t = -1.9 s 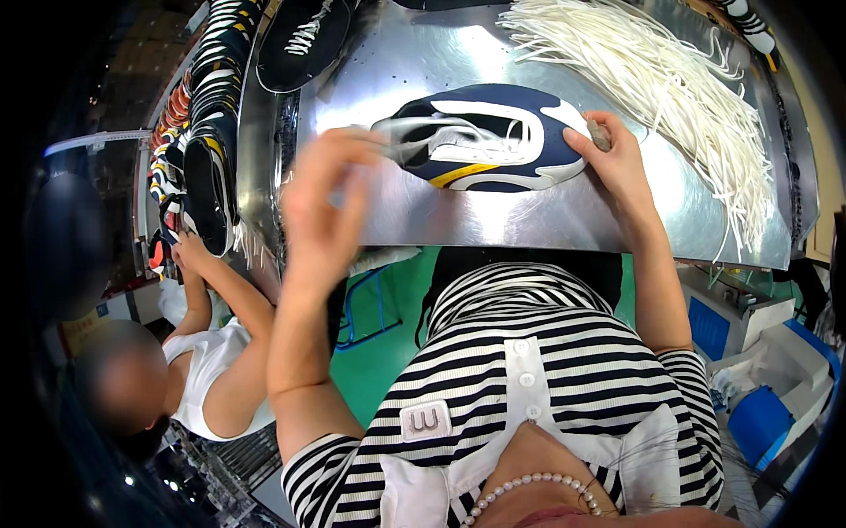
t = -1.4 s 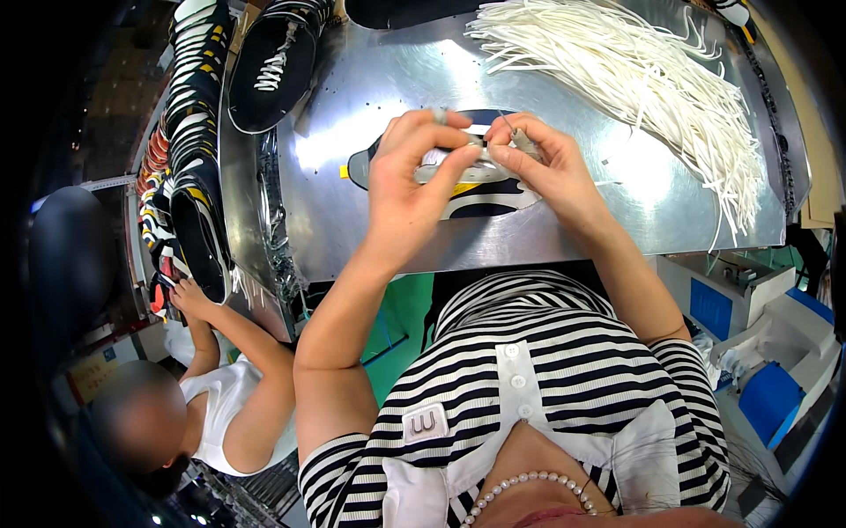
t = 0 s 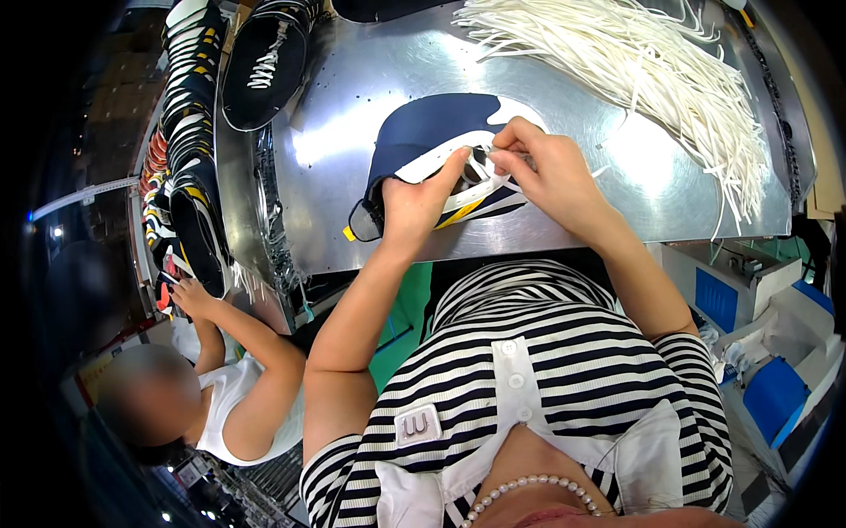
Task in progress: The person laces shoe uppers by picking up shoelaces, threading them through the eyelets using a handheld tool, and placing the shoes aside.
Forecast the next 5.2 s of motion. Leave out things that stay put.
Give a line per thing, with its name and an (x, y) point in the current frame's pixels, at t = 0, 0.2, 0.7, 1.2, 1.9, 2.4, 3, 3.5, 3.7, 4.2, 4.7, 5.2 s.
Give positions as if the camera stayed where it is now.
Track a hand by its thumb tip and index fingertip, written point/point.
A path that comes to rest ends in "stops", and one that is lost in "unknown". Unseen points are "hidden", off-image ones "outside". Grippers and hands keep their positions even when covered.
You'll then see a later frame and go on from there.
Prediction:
navy and white shoe upper: (447, 158) (446, 157) (445, 169) (448, 173) (448, 173) (446, 171) (450, 176) (457, 189) (445, 199) (446, 193) (446, 181) (452, 172)
white shoelace: (480, 172) (478, 168) (481, 174) (380, 157) (472, 176) (470, 175) (453, 190) (476, 185) (477, 199) (476, 198) (473, 180) (470, 165)
lacing hook tool with gray handle: (516, 157) (504, 151) (488, 119) (476, 106) (503, 186) (492, 191) (465, 182) (490, 112) (475, 149) (503, 182) (491, 156) (528, 175)
left hand: (467, 154)/(459, 145) (463, 160)/(463, 148) (471, 173)/(458, 151) (175, 282)/(173, 222) (457, 194)/(434, 179) (467, 200)/(449, 188) (472, 213)/(456, 209) (481, 230)/(446, 187) (456, 191)/(423, 160) (452, 186)/(423, 161) (440, 178)/(417, 150) (427, 186)/(406, 153)
right hand: (496, 154)/(504, 149) (490, 156)/(498, 145) (479, 127)/(482, 113) (477, 115)/(488, 100) (498, 197)/(496, 173) (491, 200)/(497, 184) (470, 192)/(460, 179) (466, 131)/(457, 117) (451, 169)/(451, 163) (480, 184)/(489, 177) (490, 172)/(495, 155) (519, 179)/(523, 168)

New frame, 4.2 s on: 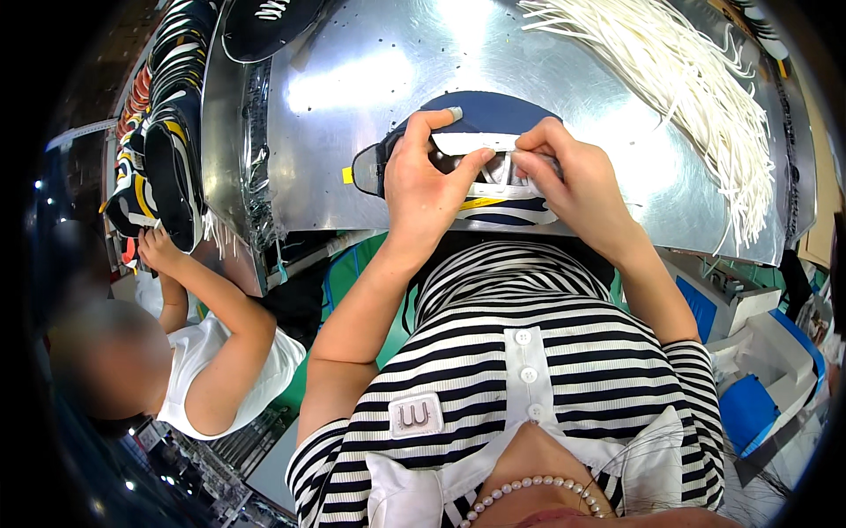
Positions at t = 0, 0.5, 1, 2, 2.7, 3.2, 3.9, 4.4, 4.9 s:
navy and white shoe upper: (473, 158) (474, 146) (487, 137) (482, 97) (484, 119) (487, 120) (489, 129) (475, 141) (492, 131)
white shoelace: (502, 170) (503, 150) (504, 134) (521, 117) (512, 110) (525, 111) (521, 135) (494, 163) (498, 153)
lacing hook tool with gray handle: (542, 158) (533, 129) (562, 157) (552, 241) (546, 111) (548, 154) (545, 163) (509, 140) (524, 125)
left hand: (478, 152)/(451, 119) (469, 141)/(447, 107) (460, 146)/(436, 106) (494, 130)/(491, 107) (510, 140)/(491, 120) (513, 144)/(491, 131) (500, 158)/(494, 149) (486, 176)/(490, 169) (497, 181)/(498, 162)
right hand: (518, 155)/(526, 150) (529, 145)/(537, 129) (551, 159)/(559, 149) (526, 257)/(526, 247) (516, 111)/(526, 94) (542, 154)/(550, 153) (542, 158)/(551, 150) (517, 156)/(515, 137) unknown

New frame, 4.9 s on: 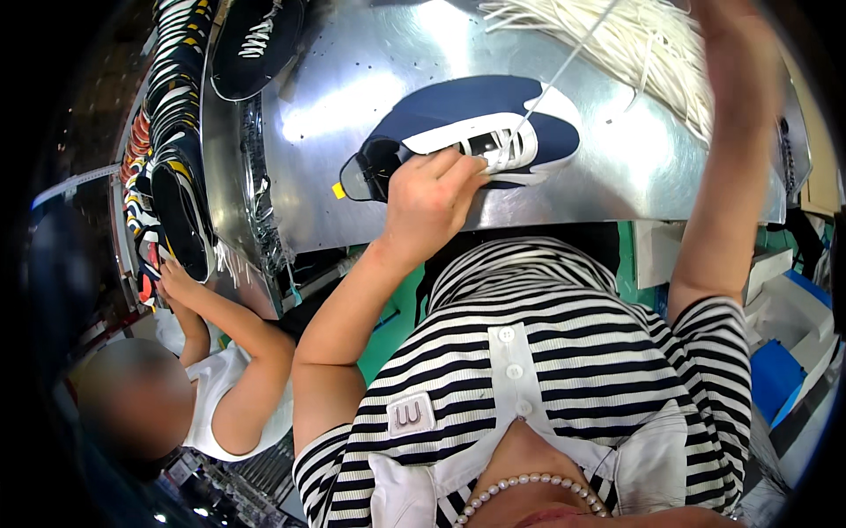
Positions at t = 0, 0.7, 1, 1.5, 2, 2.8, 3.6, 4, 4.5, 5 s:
navy and white shoe upper: (465, 136) (453, 151) (445, 151) (442, 147) (444, 143) (454, 150) (462, 149) (468, 138) stops
white shoelace: (474, 155) (475, 139) (467, 144) (484, 142) (487, 146) (481, 155) (468, 141) (476, 137) (488, 139) (484, 128)
lacing hook tool with gray handle: (495, 126) (511, 99) (514, 125) (500, 98) (519, 122) (513, 114) (493, 146) (499, 240) (525, 165) (515, 145)
left hand: (479, 182)/(475, 164) (440, 119)/(435, 113) (459, 117)/(434, 111) (471, 124)/(436, 109) (466, 135)/(431, 112) (458, 144)/(415, 102) (452, 134)/(435, 111) (447, 108)/(435, 99) (461, 181)/(449, 155) (476, 165)/(460, 150)

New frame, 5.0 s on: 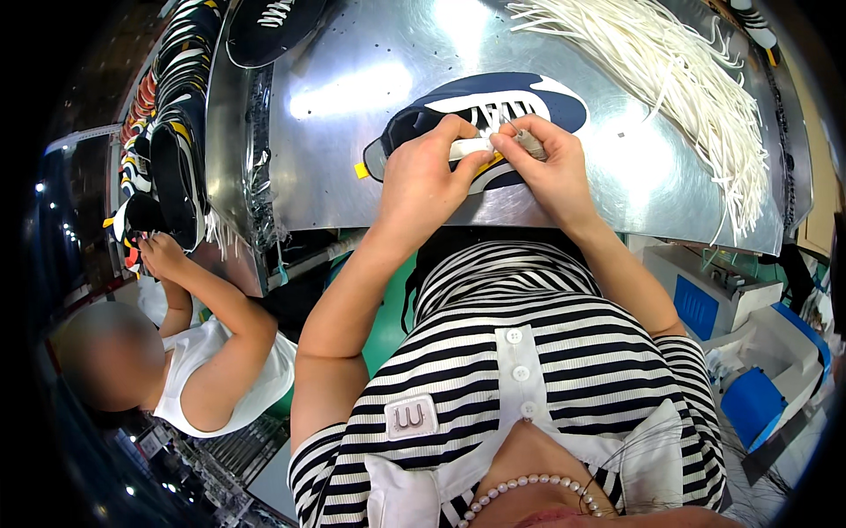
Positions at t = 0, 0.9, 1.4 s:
white shoelace: (498, 121) (497, 135) (500, 146)
lacing hook tool with gray handle: (527, 143) (534, 163) (548, 94)
left hand: (486, 158)/(471, 140) (481, 172)/(472, 152) (464, 200)/(451, 157)
right hand: (496, 140)/(500, 142) (517, 159)/(524, 152) (528, 94)/(532, 79)

